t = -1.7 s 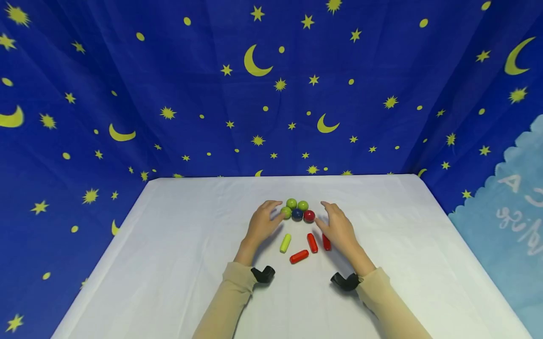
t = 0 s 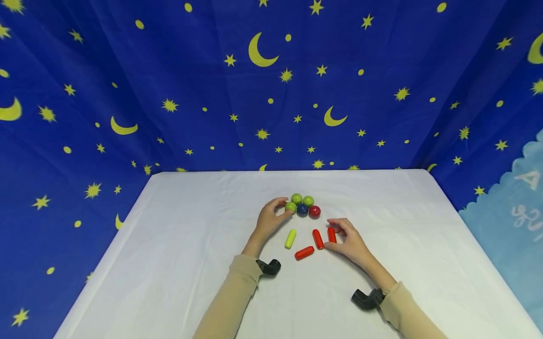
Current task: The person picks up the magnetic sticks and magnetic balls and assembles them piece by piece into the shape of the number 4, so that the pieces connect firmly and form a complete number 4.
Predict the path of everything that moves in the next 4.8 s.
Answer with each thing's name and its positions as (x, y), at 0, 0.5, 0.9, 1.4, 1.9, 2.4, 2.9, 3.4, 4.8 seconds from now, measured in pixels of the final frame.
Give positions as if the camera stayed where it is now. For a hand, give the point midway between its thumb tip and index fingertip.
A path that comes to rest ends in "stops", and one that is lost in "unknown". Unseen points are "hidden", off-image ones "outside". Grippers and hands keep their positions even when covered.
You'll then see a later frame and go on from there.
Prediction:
green magnetic ball: (290, 207) (289, 209) (286, 209) (285, 214) (287, 216) (289, 217) (291, 219) (290, 218) (286, 214)
red magnetic stick: (332, 235) (332, 233) (333, 230) (330, 223) (320, 216) (310, 216) (307, 220) (306, 218) (301, 214)
left hand: (289, 206) (290, 208) (286, 208) (285, 213) (286, 216) (289, 217) (290, 219) (290, 218) (285, 214)
right hand: (324, 232) (329, 230) (332, 227) (330, 222) (318, 215) (308, 216) (307, 219) (308, 218) (313, 213)

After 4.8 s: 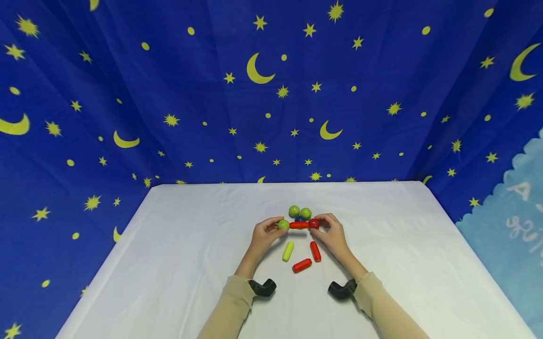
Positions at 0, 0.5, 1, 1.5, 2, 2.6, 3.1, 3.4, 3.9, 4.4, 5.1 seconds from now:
green magnetic ball: (283, 225) (282, 225) (283, 224) (283, 225) (284, 225) (285, 230) (286, 236) (286, 239) (284, 241) (280, 236) (278, 233)
red magnetic stick: (299, 225) (298, 225) (298, 224) (298, 225) (299, 225) (300, 224) (297, 225) (295, 226) (286, 225) (280, 221) (278, 219)
red magnetic ball: (314, 223) (315, 224) (318, 220) (315, 223) (314, 223) (312, 217) (307, 214) (303, 213) (290, 211) (280, 206) (278, 204)
left hand: (283, 225) (283, 224) (283, 223) (282, 224) (283, 224) (285, 230) (289, 233) (291, 234) (287, 232) (281, 227) (279, 225)
right hand: (310, 224) (312, 224) (314, 221) (311, 223) (311, 224) (312, 218) (307, 215) (303, 215) (293, 216) (293, 232) (287, 245)

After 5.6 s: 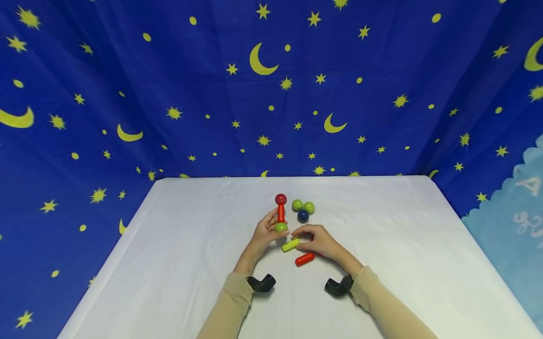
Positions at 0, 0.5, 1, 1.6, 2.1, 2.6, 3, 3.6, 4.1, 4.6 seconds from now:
yellow-green magnetic stick: (290, 245) (299, 237) (302, 228) (298, 229) stops
right hand: (291, 241) (301, 236) (305, 229) (301, 230) (302, 230) (305, 222) (306, 214) (298, 216) (301, 219) (303, 219)

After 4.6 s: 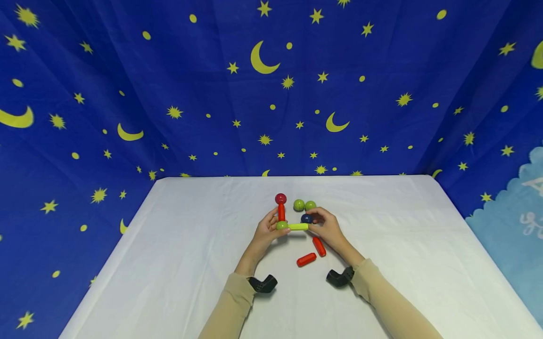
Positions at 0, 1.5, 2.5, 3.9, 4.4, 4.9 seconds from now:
blue magnetic ball: (306, 218) (314, 225) (313, 226) (312, 229) stops
right hand: (305, 219) (312, 224) (310, 225) (310, 230) (311, 231) (314, 232)

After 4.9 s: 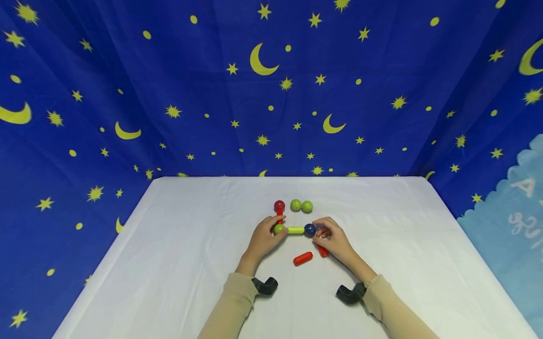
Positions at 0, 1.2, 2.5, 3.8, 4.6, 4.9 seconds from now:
red magnetic stick: (322, 251) (325, 253) (321, 215) (310, 223) stops
right hand: (311, 231) (319, 256) (317, 214) (308, 221) (313, 214) (310, 208)

